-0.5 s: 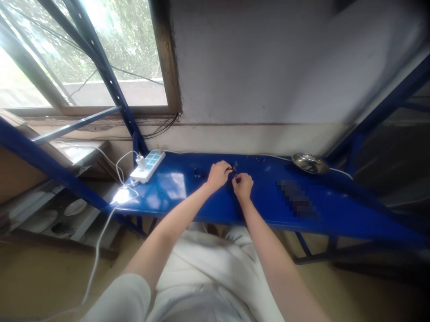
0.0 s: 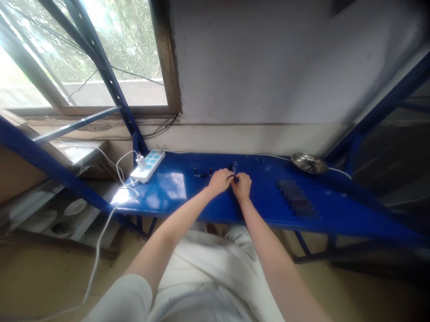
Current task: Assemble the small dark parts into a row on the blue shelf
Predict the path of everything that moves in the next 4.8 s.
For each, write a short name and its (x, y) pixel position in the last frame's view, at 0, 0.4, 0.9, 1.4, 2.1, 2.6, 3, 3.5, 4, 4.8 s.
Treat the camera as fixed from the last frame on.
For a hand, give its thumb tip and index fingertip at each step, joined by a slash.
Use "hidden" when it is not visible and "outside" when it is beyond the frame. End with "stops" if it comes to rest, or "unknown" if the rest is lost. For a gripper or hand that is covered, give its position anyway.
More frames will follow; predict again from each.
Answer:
small dark cylindrical part with a metal tip: (234, 178) (232, 178) (220, 176) (215, 171) stops
small dark cylindrical part with a metal tip: hidden hidden hidden hidden hidden (236, 172) (236, 171) (238, 177) (243, 179) (242, 179)
left hand: (232, 177)/(235, 175) (228, 179)/(230, 174) (207, 180)/(209, 181) (207, 180)/(210, 184) (207, 180)/(210, 185) (207, 181)/(210, 185) (207, 181)/(210, 186) (216, 185)/(218, 188) (229, 181)/(233, 164) (229, 172)/(233, 172)
right hand: (233, 178)/(234, 179) (231, 179)/(231, 178) (218, 176)/(219, 178) (215, 175)/(215, 175) (234, 175)/(233, 176) (233, 172)/(236, 171) (234, 172)/(234, 172) (236, 177)/(235, 177) (240, 178)/(239, 178) (240, 178)/(239, 178)

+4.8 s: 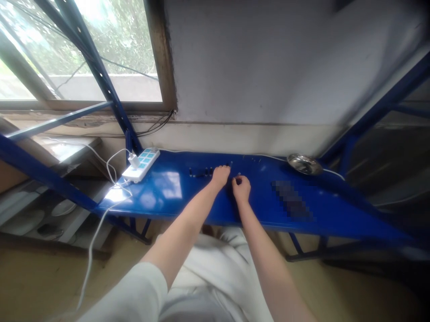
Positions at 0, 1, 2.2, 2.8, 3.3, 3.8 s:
small dark cylindrical part with a metal tip: (238, 180) (231, 182) (228, 180) (216, 174) stops
left hand: (225, 173)/(229, 172) (228, 174)/(230, 176) (215, 186)/(224, 176) (192, 183)/(195, 180) stops
right hand: (235, 179)/(235, 179) (230, 180)/(229, 182) (227, 180)/(228, 181) (215, 176)/(215, 176) (218, 179)/(218, 176) (233, 169)/(239, 162)

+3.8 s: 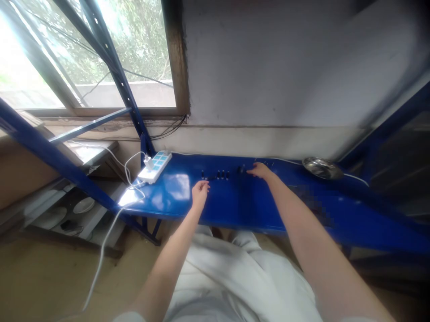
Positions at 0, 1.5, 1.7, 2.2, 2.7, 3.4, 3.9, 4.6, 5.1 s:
small dark cylindrical part with a metal tip: (242, 169) (232, 166) (229, 166) (227, 164) (225, 167) (224, 169) (225, 171) (234, 169) (240, 175)
left hand: (205, 185)/(209, 183) (228, 169)/(235, 163) (228, 169)/(232, 164) (225, 165)/(223, 162) (224, 161)/(220, 160) (223, 163)/(219, 162) (224, 167)/(222, 165) (233, 172)/(233, 170) (206, 178)/(207, 178)
right hand: (246, 172)/(251, 165) (232, 169)/(231, 173) (232, 168)/(230, 166) (230, 166)/(227, 162) (230, 169)/(227, 164) (229, 170)/(225, 167) (228, 173)/(224, 172) (234, 172)/(234, 165) (236, 176)/(237, 176)

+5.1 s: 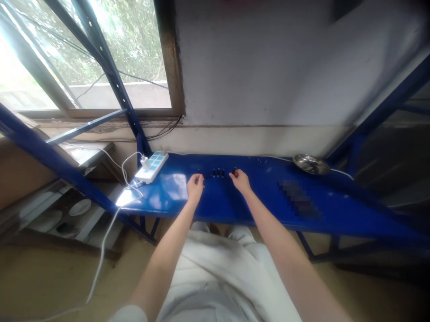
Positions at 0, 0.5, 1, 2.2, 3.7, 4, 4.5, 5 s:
small dark cylindrical part with a metal tip: (234, 173) (229, 173) (229, 173) (229, 173) (230, 174) (229, 173) (224, 166) (223, 164)
left hand: (202, 176)/(203, 177) (200, 178)/(201, 179) (198, 179)/(200, 182) (198, 180)/(200, 183) (197, 180)/(200, 183) (197, 180)/(200, 183) (218, 168)/(215, 160) (221, 162)/(220, 159)
right hand: (231, 173)/(232, 174) (227, 176)/(227, 175) (246, 174)/(244, 173) (243, 182)/(241, 182) (228, 177)/(231, 175) (227, 174)/(228, 176) (224, 168)/(223, 170) (228, 160)/(226, 159)

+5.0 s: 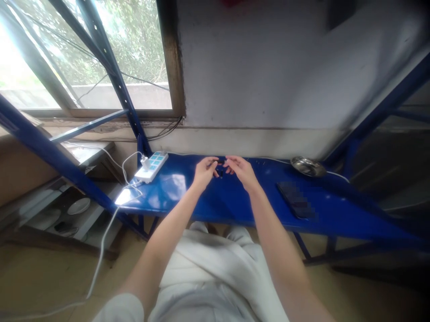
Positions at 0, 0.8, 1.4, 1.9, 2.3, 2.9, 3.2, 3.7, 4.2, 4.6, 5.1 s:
small dark cylindrical part with a metal tip: (222, 164) (223, 167) (226, 170) (219, 173) (219, 175) (241, 168) stops
left hand: (219, 162)/(219, 160) (214, 161)/(214, 167) (212, 164)/(211, 170) (219, 171)/(218, 175) (215, 172)/(213, 175) (199, 179)/(200, 183) stops
right hand: (226, 160)/(225, 160) (224, 165)/(226, 172) (230, 173)/(227, 173) (220, 177)/(219, 178) (222, 179)/(225, 179) (238, 171)/(240, 172) (236, 169)/(237, 170) (238, 171)/(236, 169) (240, 176)/(241, 171) (239, 176)/(238, 173) (222, 180)/(222, 178)

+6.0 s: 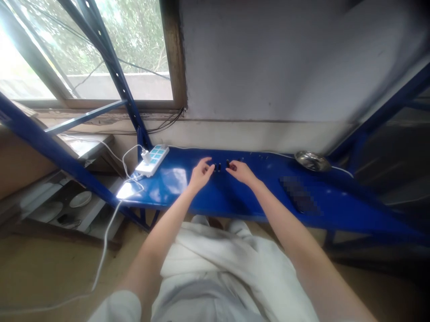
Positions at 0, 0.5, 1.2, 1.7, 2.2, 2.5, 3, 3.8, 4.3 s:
small dark cylindrical part with a metal tip: (229, 165) (229, 161) (233, 157) (235, 160) (238, 160) (233, 163) (231, 166) (239, 162) (240, 162)
left hand: (214, 167)/(212, 161) (224, 159)/(226, 157) (228, 155)/(227, 162) (228, 155)/(223, 166) (225, 155)/(222, 162) (233, 161)/(228, 166) (229, 163)/(228, 167) (205, 172)/(206, 179) (206, 173)/(207, 181)
right hand: (227, 169)/(228, 170) (230, 164)/(231, 163) (238, 152)/(239, 166) (236, 160)/(239, 168) (239, 165)/(240, 168) (234, 166)/(234, 168) (230, 170)/(233, 173) (238, 166)/(240, 168) (237, 166)/(239, 167)

